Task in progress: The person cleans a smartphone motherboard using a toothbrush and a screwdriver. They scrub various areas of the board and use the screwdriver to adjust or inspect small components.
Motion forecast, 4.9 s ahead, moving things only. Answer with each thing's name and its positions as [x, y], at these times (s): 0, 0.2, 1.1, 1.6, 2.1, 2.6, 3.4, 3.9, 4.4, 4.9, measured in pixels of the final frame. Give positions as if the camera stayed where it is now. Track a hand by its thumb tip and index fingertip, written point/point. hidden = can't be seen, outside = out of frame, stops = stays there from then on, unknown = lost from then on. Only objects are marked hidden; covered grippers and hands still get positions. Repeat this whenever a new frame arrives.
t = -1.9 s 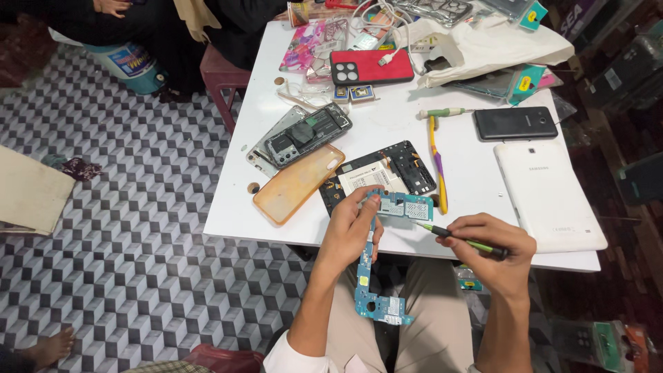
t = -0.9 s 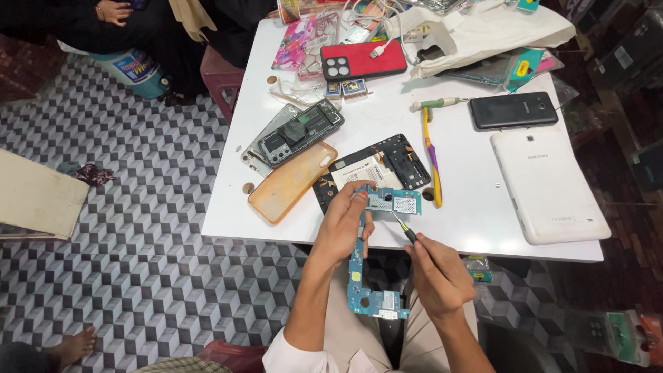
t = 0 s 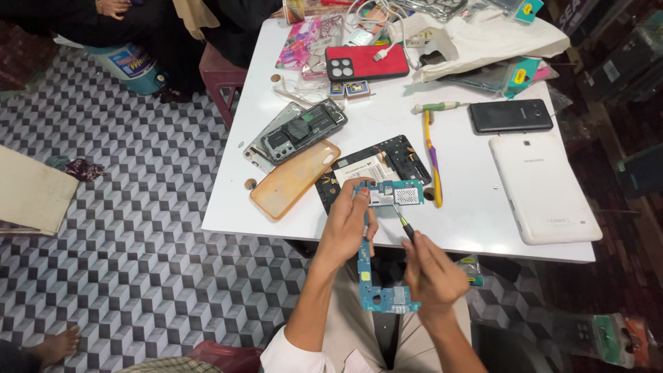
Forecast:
blue motherboard: [380, 195] [378, 198] [378, 205] [382, 204] [381, 203] [389, 207] [373, 197] [372, 201] [375, 206] [368, 199]
black and green screwdriver: [410, 233] [405, 236] [420, 243] [423, 235] [434, 226] [434, 226] [415, 227] [426, 219] [428, 223] [400, 234]
left hand: [364, 189]/[376, 185] [363, 187]/[379, 186] [365, 192]/[383, 192] [367, 192]/[384, 191] [368, 192]/[381, 193] [377, 198]/[384, 199] [357, 187]/[375, 187] [358, 188]/[371, 191] [364, 191]/[385, 196] [352, 186]/[377, 185]
right hand: [409, 239]/[417, 229] [405, 246]/[410, 235] [420, 247]/[419, 234] [421, 245]/[426, 229] [433, 235]/[428, 218] [430, 232]/[436, 221] [407, 226]/[413, 215] [420, 221]/[418, 211] [423, 224]/[420, 216] [398, 243]/[402, 226]

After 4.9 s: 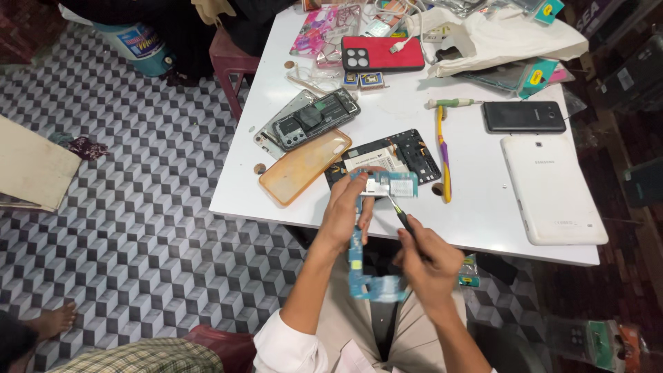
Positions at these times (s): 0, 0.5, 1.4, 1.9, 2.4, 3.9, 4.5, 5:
blue motherboard: [376, 186] [372, 187] [374, 191] [389, 188] [397, 187] [403, 179] stops
black and green screwdriver: [406, 224] [395, 224] [393, 235] [410, 231] [436, 217] [457, 179] [461, 180] [455, 178]
left hand: [361, 172]/[386, 173] [355, 176]/[380, 175] [356, 173]/[376, 190] [372, 172]/[392, 190] [384, 172]/[407, 174] [395, 169]/[405, 179] [418, 197]/[414, 166] [405, 192]/[407, 180]
right hand: [403, 232]/[408, 215] [394, 239]/[402, 217] [400, 247]/[385, 226] [410, 247]/[408, 219] [434, 226]/[432, 204] [436, 191]/[441, 167] [433, 198]/[444, 170] [433, 192]/[438, 169]

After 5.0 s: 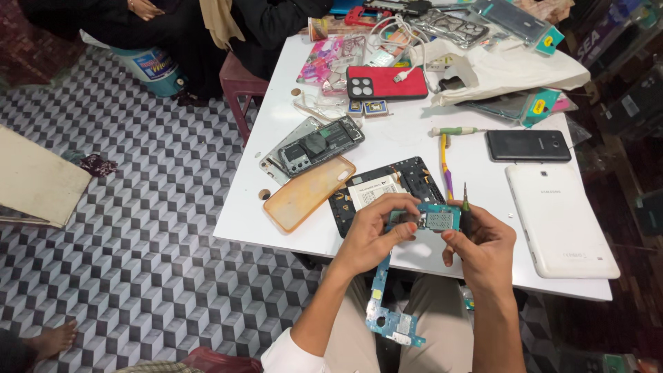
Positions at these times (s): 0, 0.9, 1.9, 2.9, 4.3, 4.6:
blue motherboard: [411, 220] [412, 228] [398, 227] [403, 222] [402, 223] [394, 220]
black and green screwdriver: [465, 216] [470, 215] [467, 224] [471, 225] [478, 220] [493, 214]
left hand: [415, 229]/[417, 217] [408, 230]/[415, 201] [415, 237]/[407, 196] [417, 233]/[397, 205] [406, 235]/[405, 226] [398, 232]/[387, 223]
right hand: [442, 229]/[448, 205] [444, 230]/[451, 213] [441, 230]/[445, 225] [443, 226]/[448, 220] [495, 217]/[464, 205] [499, 224]/[492, 215]

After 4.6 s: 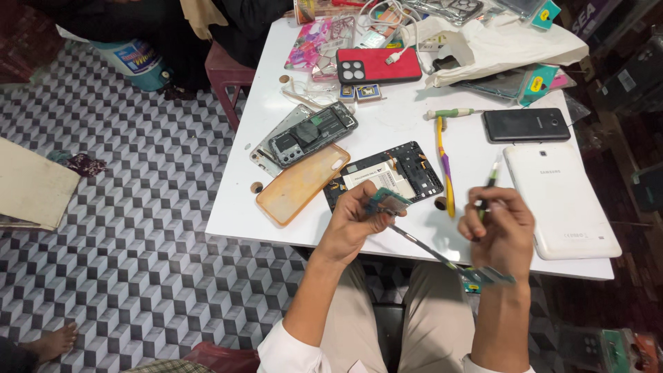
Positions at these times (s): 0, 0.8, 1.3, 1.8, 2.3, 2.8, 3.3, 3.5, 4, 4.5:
blue motherboard: [387, 205] [385, 199] [405, 213] [409, 207] [405, 211] [412, 208] [409, 215] [404, 204] [400, 218] [407, 215]
black and green screwdriver: [487, 194] [558, 271] [436, 197] [450, 197] [446, 199] [447, 197] [448, 202] [445, 199] [489, 223] [475, 221]
left hand: [392, 218]/[381, 209] [396, 207]/[378, 208] [400, 217]/[392, 213] [402, 212]/[403, 199] [401, 215]/[403, 205] [395, 211]/[404, 200] [393, 216]/[401, 205] [396, 211]/[396, 203] [393, 209]/[392, 198] [396, 218]/[403, 207]
right hand: [494, 204]/[486, 195] [511, 247]/[527, 254] [424, 226]/[402, 198] [420, 212]/[416, 198] [428, 228]/[415, 203] [424, 222]/[414, 201] [425, 227]/[416, 207] [413, 218]/[415, 202] [455, 224]/[437, 201] [419, 223]/[420, 210]

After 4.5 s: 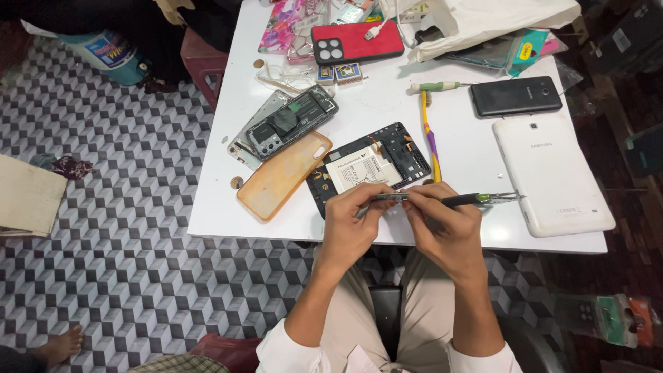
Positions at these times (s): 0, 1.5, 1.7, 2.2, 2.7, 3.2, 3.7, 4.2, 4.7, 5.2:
blue motherboard: [395, 197] [389, 210] [383, 211] [388, 195] [398, 198] [398, 197] [400, 201] [400, 204] stops
black and green screwdriver: [464, 200] [587, 292] [558, 220] [566, 209] [478, 173] [465, 170] [458, 176] [453, 176] [445, 179] [445, 177]
left hand: [383, 201]/[390, 189] [379, 190]/[375, 165] [378, 185]/[379, 163] [392, 204]/[386, 170] [402, 211]/[395, 169] [402, 203]/[394, 169] [406, 212]/[397, 176] [406, 214]/[387, 184] [407, 217]/[387, 189] [410, 224]/[389, 184]
right hand: [407, 204]/[407, 191] [496, 232]/[541, 221] [492, 208]/[521, 188] [471, 216]/[491, 184] [436, 208]/[436, 186] [426, 212]/[426, 188] [423, 217]/[428, 211] [422, 224]/[427, 218] [426, 228]/[429, 221] [425, 227]/[432, 226]

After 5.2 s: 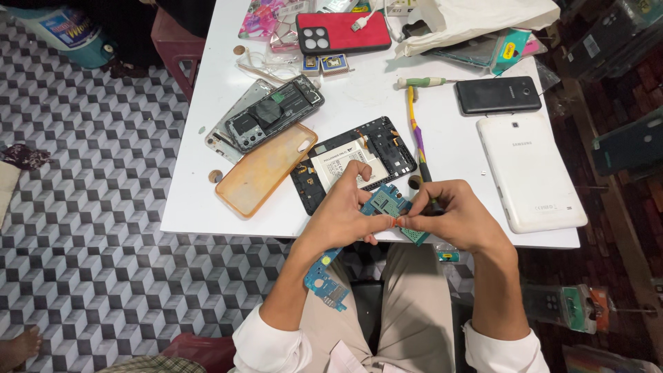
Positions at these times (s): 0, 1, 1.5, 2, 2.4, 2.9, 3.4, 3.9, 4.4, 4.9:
blue motherboard: [382, 204] [377, 196] [372, 189] [374, 164] [351, 146] [328, 132] [350, 143] [357, 149] [365, 151] [363, 160]
black and green screwdriver: [426, 174] [437, 182] [449, 180] [476, 171] [463, 153] [444, 156] [437, 154] [435, 148] stops
yellow and purple toothbrush: [417, 136] [417, 138] [420, 132] [432, 132] [431, 129] [431, 129] [431, 129] [424, 133] [475, 130] [390, 198]
left hand: [391, 220]/[370, 180] [389, 210]/[362, 176] [381, 198]/[360, 170] [362, 180]/[371, 178] [339, 161]/[353, 161] [327, 159]/[336, 146] [339, 167]/[349, 160] [344, 170]/[356, 163] [350, 172]/[362, 165] [345, 180]/[360, 153]
right hand: [405, 223]/[412, 223] [410, 205]/[406, 188] [414, 196]/[416, 172] [464, 163]/[451, 155] [507, 162]/[476, 148] [444, 164]/[450, 157] [456, 155]/[459, 141] [432, 150]/[443, 142] [468, 159]/[479, 135] [407, 219]/[400, 200]

